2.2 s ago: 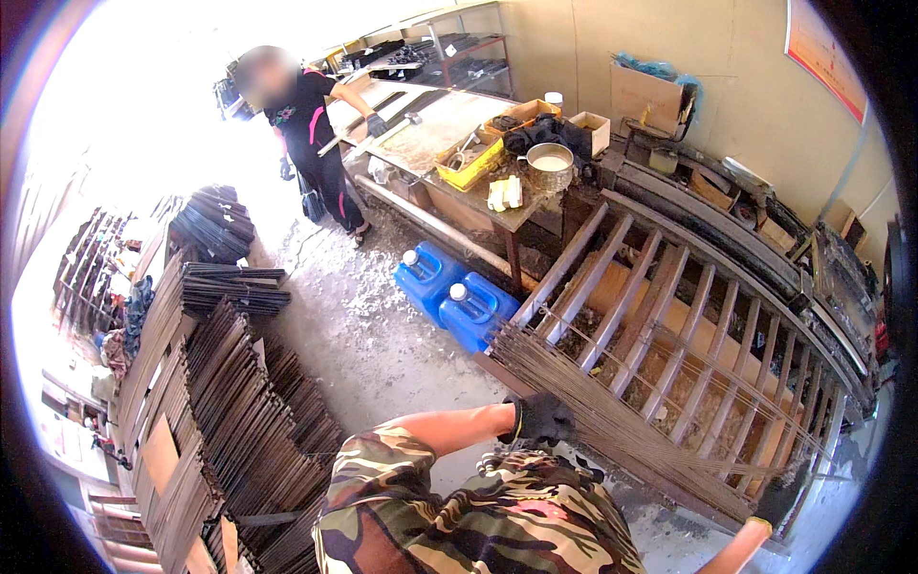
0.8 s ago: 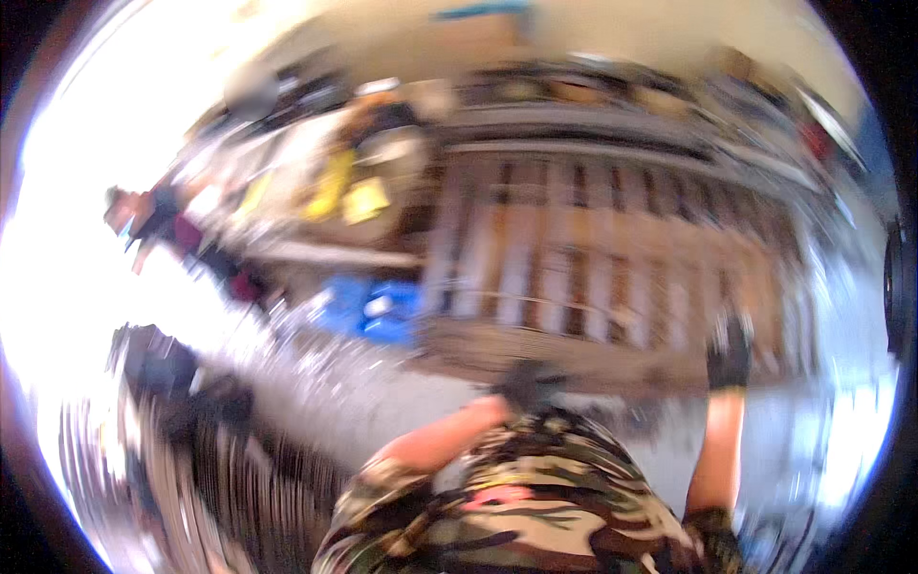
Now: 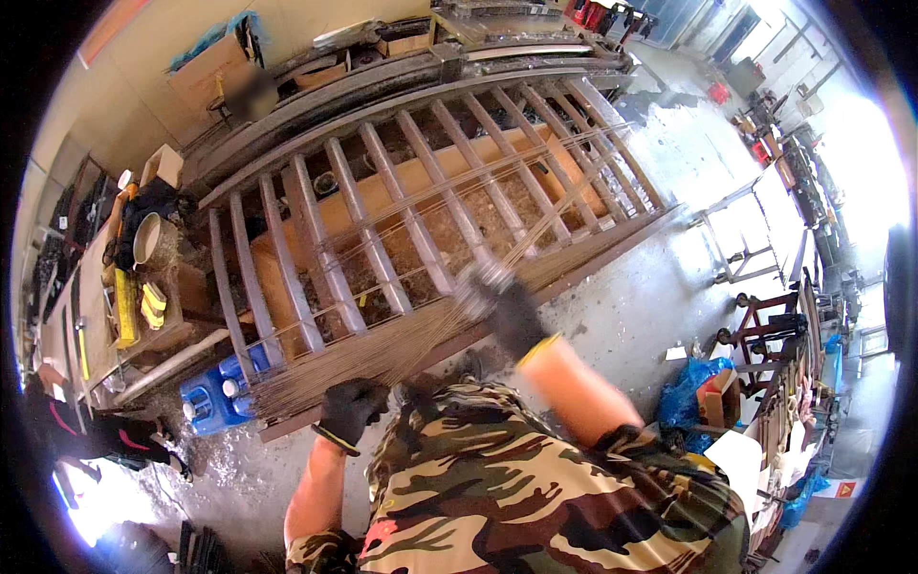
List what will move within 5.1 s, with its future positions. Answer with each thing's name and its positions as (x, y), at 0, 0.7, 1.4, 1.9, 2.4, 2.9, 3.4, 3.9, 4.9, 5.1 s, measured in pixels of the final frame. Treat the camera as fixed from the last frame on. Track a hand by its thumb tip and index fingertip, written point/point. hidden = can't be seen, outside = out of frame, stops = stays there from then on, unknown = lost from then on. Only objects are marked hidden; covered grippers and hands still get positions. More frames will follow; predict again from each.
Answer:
steel wool scrubber: (480, 287) (471, 294) (525, 215) (609, 152) (462, 272) (471, 275) (471, 274) (497, 258) (500, 271) (539, 284)
small bunch of thin metal wires: (516, 255) (507, 258) (418, 282) (456, 246) (412, 307) hidden hidden hidden hidden hidden
small bunch of thin metal wires: (430, 195) (430, 195) (430, 195) (430, 195) (430, 195) (443, 197) (445, 198) (451, 219) (523, 245) (507, 258)
left hand: (384, 392)/(384, 399) (384, 391)/(378, 389) (314, 364)/(312, 361) (339, 325)/(333, 331) (370, 279)/(362, 267) (369, 237)/(363, 232) (367, 238)/(362, 240) (380, 259)/(375, 259) (387, 349)/(389, 366) (397, 351)/(398, 363)
right hand: (478, 273)/(478, 271) (506, 243)/(506, 250) (534, 203)/(540, 196) (599, 168)/(596, 156) (455, 280)/(463, 270) (459, 283)/(470, 273) (457, 284)/(468, 272) (483, 257)/(481, 256) (502, 259)/(492, 267) (538, 275)/(529, 274)

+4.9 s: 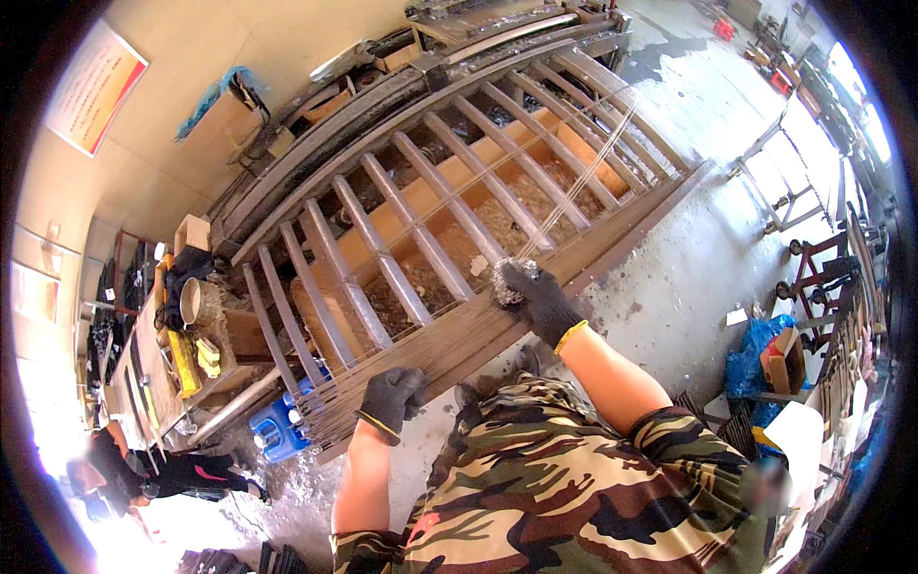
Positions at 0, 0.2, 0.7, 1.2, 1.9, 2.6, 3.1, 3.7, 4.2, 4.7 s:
steel wool scrubber: (512, 280) (559, 284) (491, 334) (628, 211) (550, 264) (549, 228) (511, 279) (629, 167) (603, 193) (597, 202)
small bunch of thin metal wires: (528, 251) (512, 269) (526, 270) (557, 286) (539, 271) (530, 249) (533, 230) (564, 237) (546, 260) (533, 294)
left hand: (415, 371)/(420, 385) (422, 372)/(426, 383) (457, 371)/(459, 388) (423, 443)/(425, 444) (425, 424)/(429, 419) (426, 438)/(424, 434) (411, 406)/(414, 410) (406, 412)/(412, 421) (414, 415)/(413, 422) (429, 390)/(432, 392)
right hand: (511, 268)/(505, 277) (556, 275)/(548, 275) (486, 322)/(480, 330) (617, 203)/(604, 202) (545, 244)/(543, 249) (543, 220)/(542, 221) (526, 235)/(520, 236) (627, 153)/(618, 160) (597, 181)/(592, 190) (587, 197)/(581, 203)

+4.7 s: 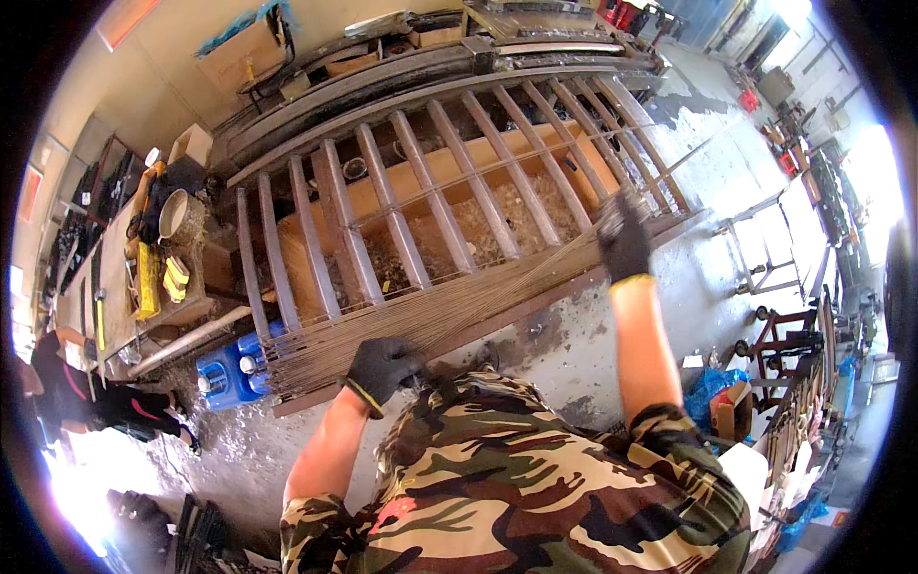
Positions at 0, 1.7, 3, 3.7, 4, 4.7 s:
steel wool scrubber: (617, 212) (762, 215) (512, 236) (510, 260) (505, 279) (530, 296)
small bunch of thin metal wires: (524, 287) (441, 279) hidden hidden hidden hidden
small bunch of thin metal wires: (438, 188) (438, 188) (461, 249) (472, 287) (478, 297) (506, 284)
left hand: (421, 353)/(419, 358) (277, 356)/(278, 362) (411, 286)/(406, 282) (427, 316)/(430, 333) (444, 320)/(439, 336) (472, 321)/(468, 328)
right hand: (609, 205)/(602, 209) (770, 214)/(763, 201) (509, 223)/(509, 224) (513, 241)/(511, 247) (509, 261)/(507, 267) (536, 292)/(524, 283)

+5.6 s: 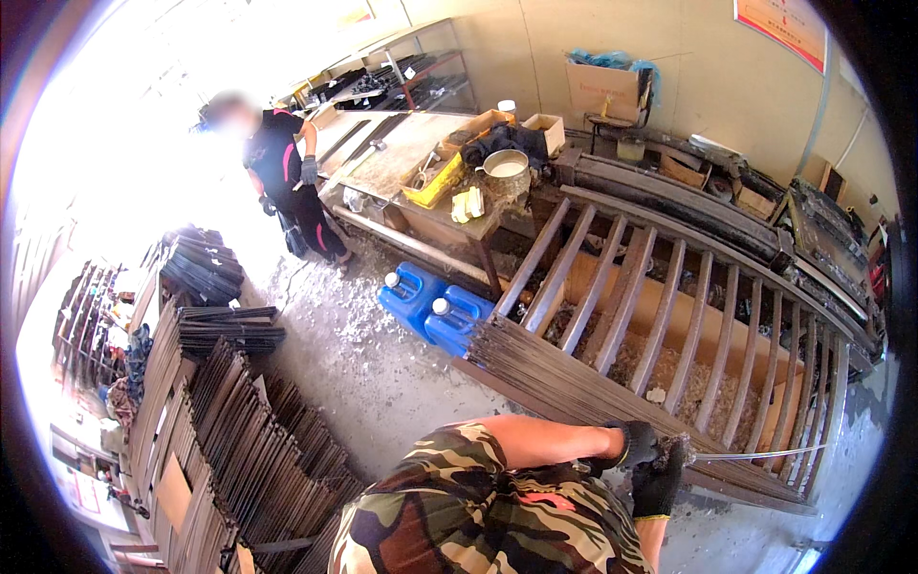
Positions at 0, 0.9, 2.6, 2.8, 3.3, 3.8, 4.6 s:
steel wool scrubber: (676, 451) (815, 497) (815, 430) (656, 428) (804, 409) (687, 427) (650, 435)
small bunch of thin metal wires: (696, 456) (676, 485) (730, 443) (712, 421) (715, 434) (720, 416) (714, 430)
left hand: (654, 459)/(651, 453) (542, 442)/(555, 444) (547, 437)/(542, 444) (598, 438)/(602, 435) (584, 445)/(575, 455) (582, 437)/(585, 437) (600, 438)/(598, 439)
right hand: (666, 449)/(669, 432) (821, 451)/(822, 448) (812, 420)/(800, 420) (680, 417)/(689, 409) (809, 400)/(803, 397) (700, 416)/(693, 414) (649, 430)/(654, 421)

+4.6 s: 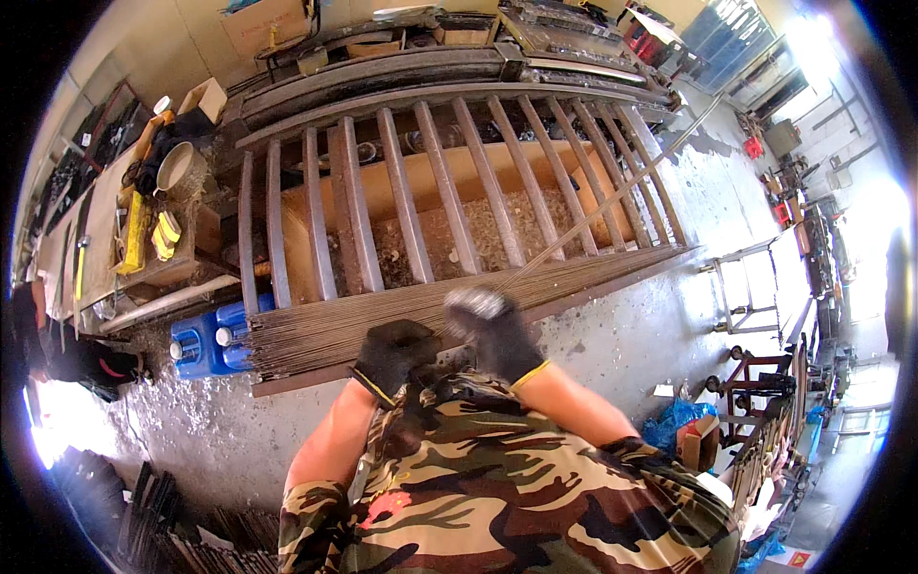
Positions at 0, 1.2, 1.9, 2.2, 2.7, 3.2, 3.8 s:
steel wool scrubber: (475, 307) (486, 292) (610, 203) (614, 221) (613, 286) (608, 344) (523, 405)
small bunch of thin metal wires: (538, 260) (538, 252) (482, 310) (456, 296) (364, 291) (394, 193) hidden
left hand: (430, 344)/(430, 345) (414, 346)/(416, 350) (365, 373)/(360, 365) (340, 362)/(336, 354) (267, 361)/(262, 359) (277, 301)/(272, 305) (362, 272)/(358, 264)
right hand: (469, 303)/(467, 292) (497, 264)/(496, 258) (598, 196)/(590, 190) (612, 206)/(608, 196) (618, 185)/(608, 173) (623, 329)/(614, 333) (523, 410)/(525, 407)

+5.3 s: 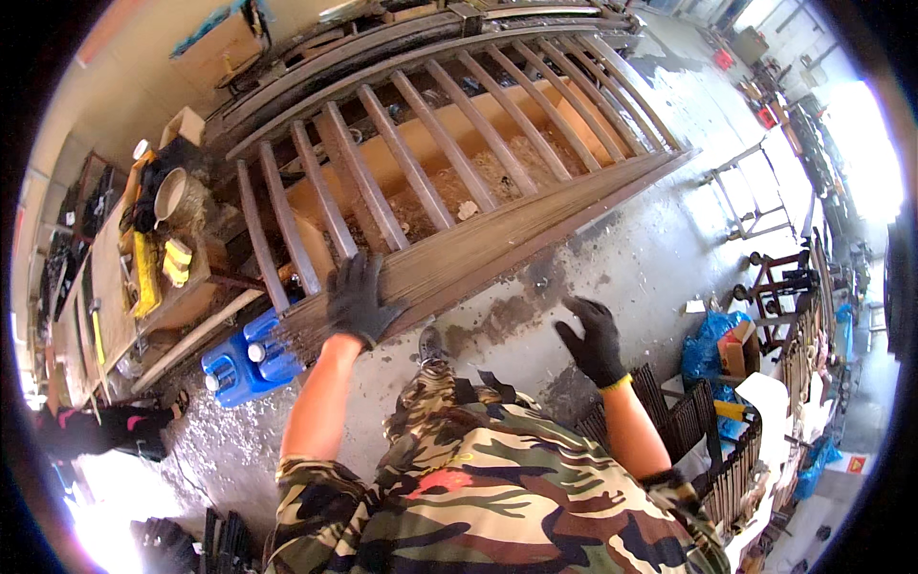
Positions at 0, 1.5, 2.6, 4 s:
large bundle of thin metal wires: (480, 247) (436, 227) stops
left hand: (405, 304)/(379, 257) (386, 310)/(375, 275) (377, 287)/(382, 271) (384, 286)/(386, 277)
right hand: (559, 331)/(567, 305) (468, 311)/(468, 282) (463, 263)/(465, 255) (429, 247)/(432, 238)

